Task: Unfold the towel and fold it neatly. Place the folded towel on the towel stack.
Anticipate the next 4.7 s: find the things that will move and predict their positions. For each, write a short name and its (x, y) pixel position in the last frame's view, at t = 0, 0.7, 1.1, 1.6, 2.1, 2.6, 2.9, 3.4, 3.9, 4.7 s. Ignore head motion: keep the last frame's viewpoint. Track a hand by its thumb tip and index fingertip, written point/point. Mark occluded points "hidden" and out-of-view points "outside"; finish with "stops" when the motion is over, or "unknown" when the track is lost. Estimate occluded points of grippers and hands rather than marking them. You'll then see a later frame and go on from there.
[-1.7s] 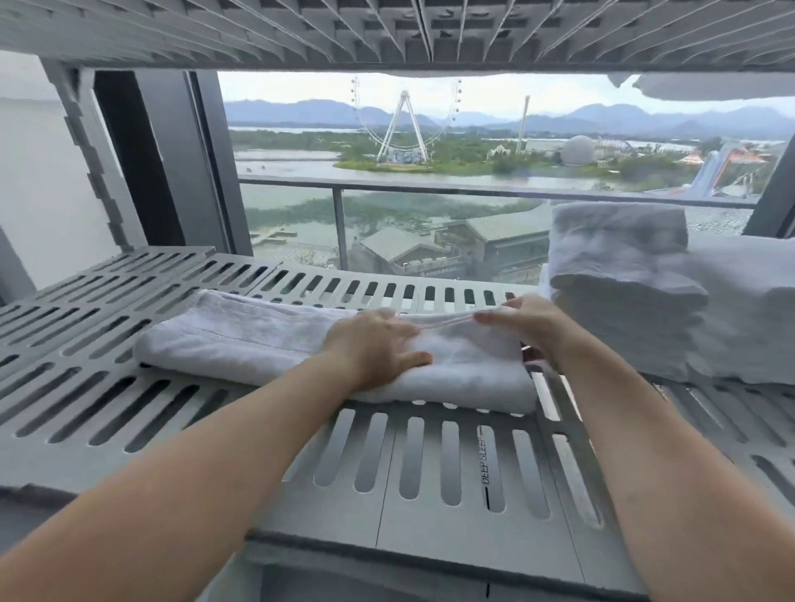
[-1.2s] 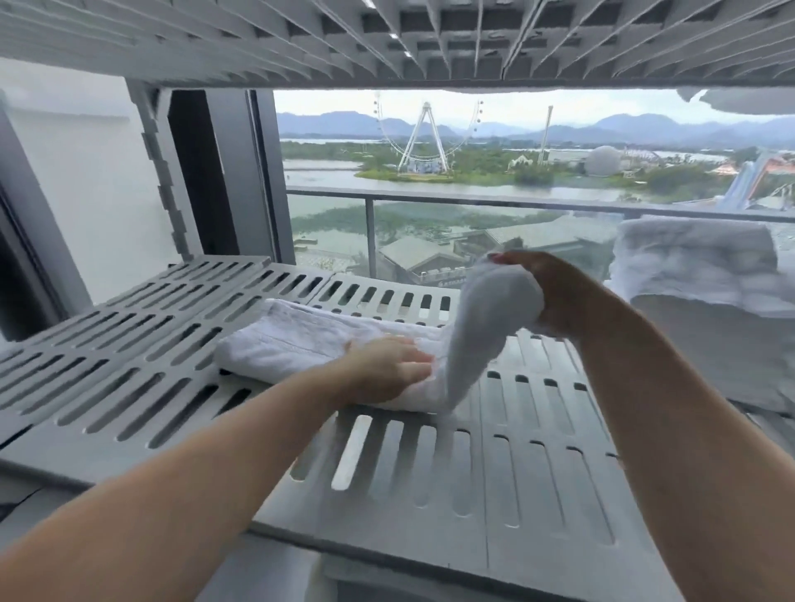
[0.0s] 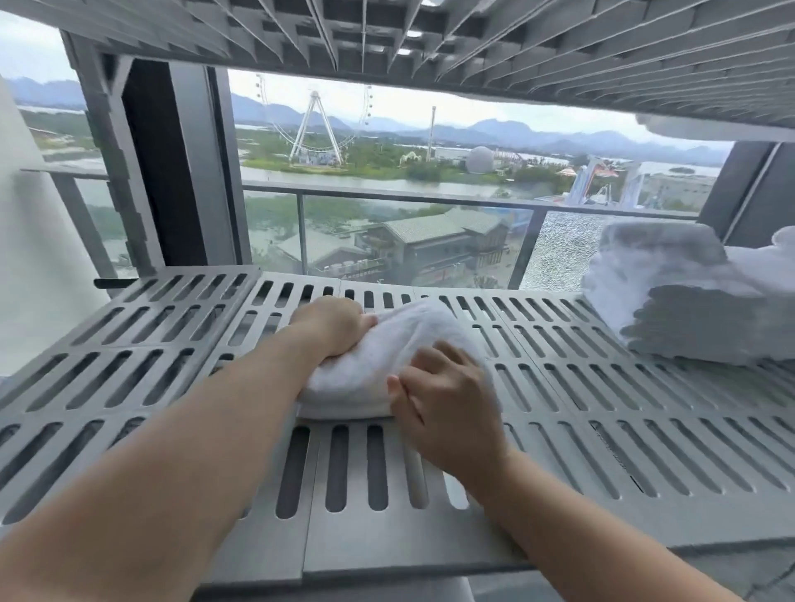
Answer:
white towel: (391, 357) (638, 322) outside outside (769, 249) stops
white towel: hidden outside outside outside outside outside outside outside outside (483, 308)
left hand: (374, 314)/(353, 335) (651, 320)/(641, 283) outside outside outside/(786, 256) outside outside outside outside/(755, 364) (439, 322)/(424, 284)
right hand: (394, 373)/(411, 403) (707, 374)/(703, 340) outside outside outside outside outside outside outside (530, 268)/(524, 234)

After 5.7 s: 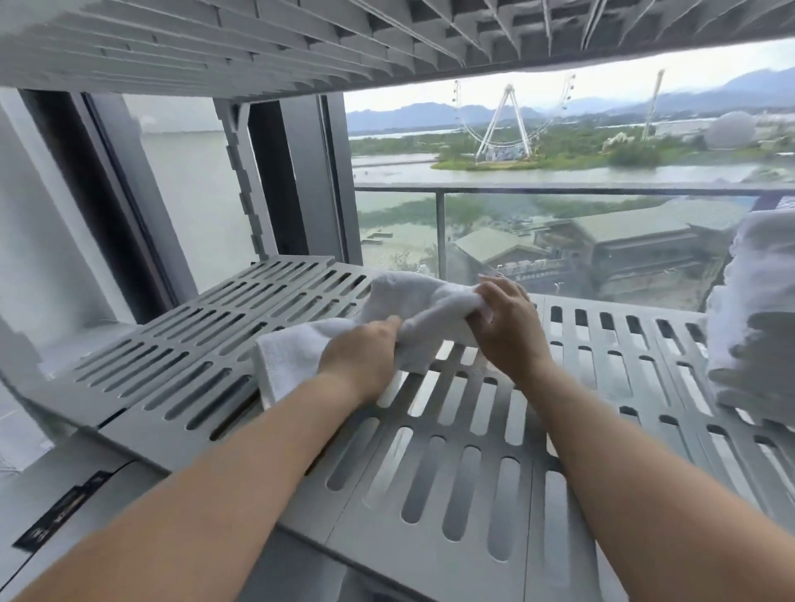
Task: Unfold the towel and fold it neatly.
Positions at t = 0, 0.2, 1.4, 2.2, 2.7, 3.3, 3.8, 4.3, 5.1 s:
white towel: (379, 323) (400, 339) (426, 450) (426, 421) (447, 386) (431, 408) (424, 387) (395, 393) (393, 378)
left hand: (386, 341)/(393, 343) (359, 320)/(372, 326) (350, 400)/(381, 376) (329, 262)/(345, 261) (413, 297)/(401, 287) (425, 337)/(407, 312) (408, 330)/(409, 327) (334, 423)/(344, 420) (292, 431)/(314, 390)
right hand: (473, 306)/(475, 303) (478, 303)/(485, 304) (484, 358)/(499, 362) (560, 335)/(553, 345) (501, 317)/(508, 316) (463, 346)/(477, 332) (453, 391)/(478, 373) (407, 468)/(436, 451) (423, 432)/(444, 398)

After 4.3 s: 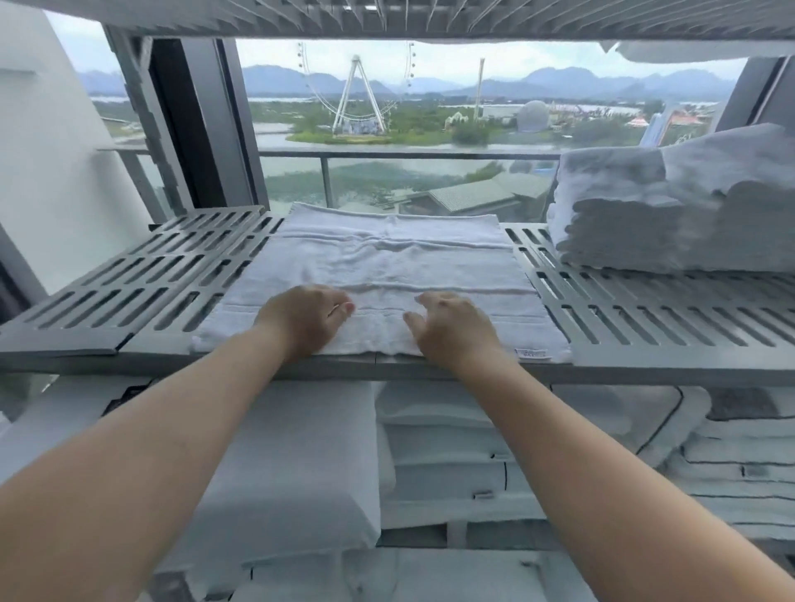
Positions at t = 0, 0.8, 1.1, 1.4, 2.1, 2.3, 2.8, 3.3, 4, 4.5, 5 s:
white towel: (388, 276) (377, 269) (374, 253) (369, 252) (391, 251) (397, 251) (392, 261) (399, 264) (410, 257) stops
left hand: (349, 302)/(347, 307) (312, 318)/(314, 292) (321, 295)/(317, 291) (308, 271)/(340, 268) (351, 287)/(357, 289) (351, 282)/(347, 291) (522, 315)/(516, 293) (526, 276)/(518, 285) (528, 290)/(523, 292) (544, 307)/(533, 306) (538, 295)/(527, 297)
right hand: (412, 314)/(423, 308) (408, 302)/(412, 285) (419, 288)/(423, 287) (434, 308)/(420, 294) (454, 296)/(433, 288) (453, 296)/(439, 291) (558, 271)/(540, 271) (550, 293)/(549, 290) (558, 301)/(539, 301) (562, 305)/(545, 304) (540, 298)/(540, 294)

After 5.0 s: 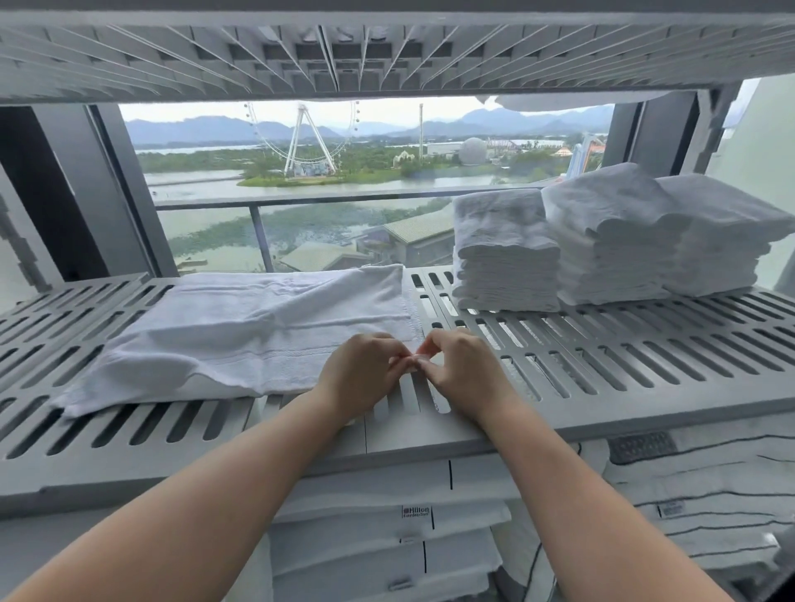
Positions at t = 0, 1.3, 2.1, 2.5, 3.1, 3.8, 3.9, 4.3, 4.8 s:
white towel: (267, 333) (291, 330) (252, 329) (269, 330) (242, 338) (229, 335) (229, 335) (265, 330) (283, 330)
left hand: (415, 358)/(408, 360) (65, 355)/(39, 385) (82, 357)/(77, 364) (101, 357)/(102, 366) (66, 401)/(75, 399) (48, 387)/(58, 397) (53, 383)/(54, 400) (71, 364)/(88, 367) (131, 355)/(133, 362)
right hand: (420, 361)/(420, 355) (163, 341)/(176, 344) (132, 348)/(138, 352) (138, 353)/(148, 356) (133, 356)/(146, 354) (137, 357)/(144, 358) (138, 356)/(143, 357) (298, 359)/(291, 357) (417, 376)/(399, 364)

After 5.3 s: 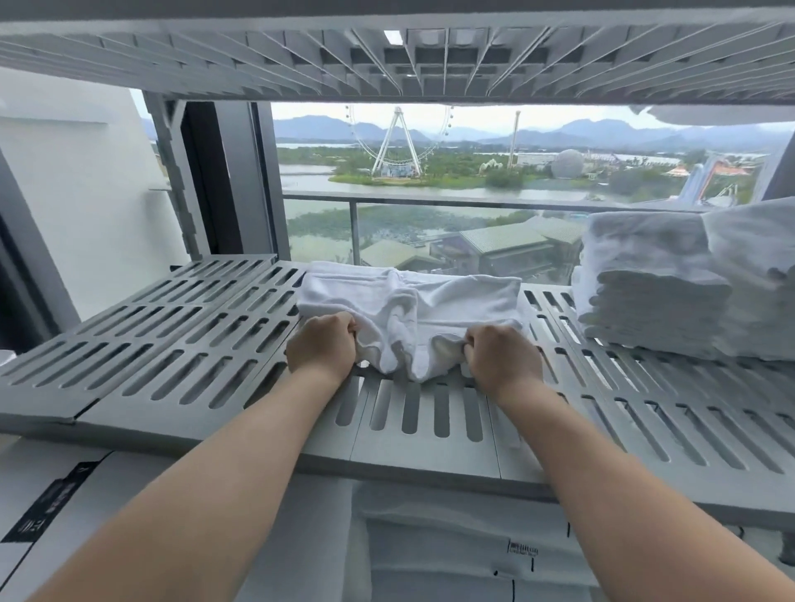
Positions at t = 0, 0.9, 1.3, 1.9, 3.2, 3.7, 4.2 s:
white towel: (410, 318) (417, 271) (430, 254) (420, 267) (402, 334) (377, 360) (353, 395)
left hand: (342, 322)/(349, 322) (301, 271)/(306, 267) (320, 264)/(324, 270) (299, 247)/(302, 252) (202, 377)/(213, 379) (158, 407)/(189, 393) (129, 438)/(147, 421)
right hand: (474, 338)/(470, 343) (542, 292)/(534, 291) (542, 280)/(533, 269) (539, 301)/(529, 269) (597, 411)/(574, 400) (614, 479)/(588, 456) (638, 545)/(605, 492)

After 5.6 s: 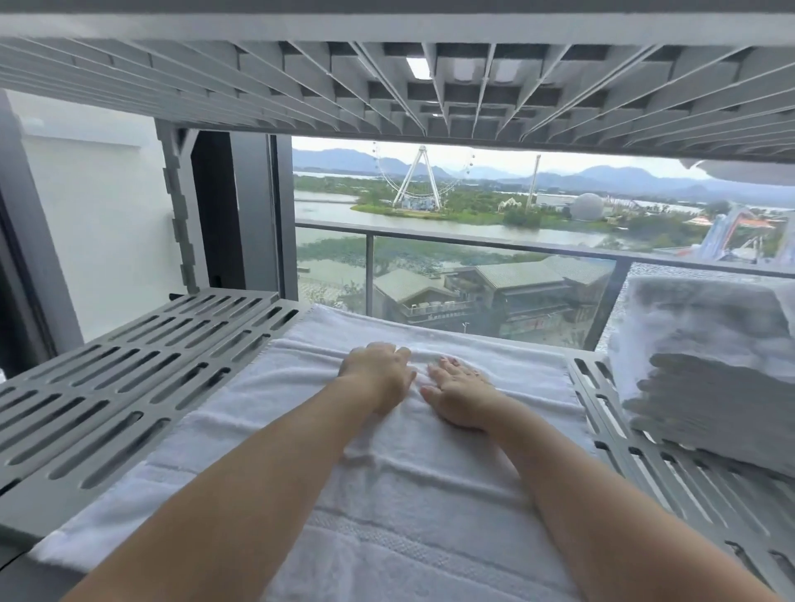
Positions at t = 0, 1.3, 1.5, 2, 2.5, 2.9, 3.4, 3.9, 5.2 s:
white towel: (397, 453) (397, 442) (392, 444) (403, 478) (388, 486) (387, 490) (395, 492) (399, 492) (368, 490)
left hand: (415, 367)/(404, 353) (433, 375)/(417, 351) (390, 351)/(383, 312) (348, 337)/(353, 335) (275, 385)/(292, 397) (266, 405)/(275, 415) (380, 455)/(425, 430) (404, 466)/(434, 434) (202, 404)/(224, 407)
right hand: (422, 385)/(429, 370) (481, 332)/(481, 331) (478, 338)/(477, 336) (496, 395)/(496, 387) (500, 466)/(477, 442) (531, 451)/(507, 428) (592, 473)/(556, 450) (489, 488)/(482, 484) (349, 453)/(376, 411)

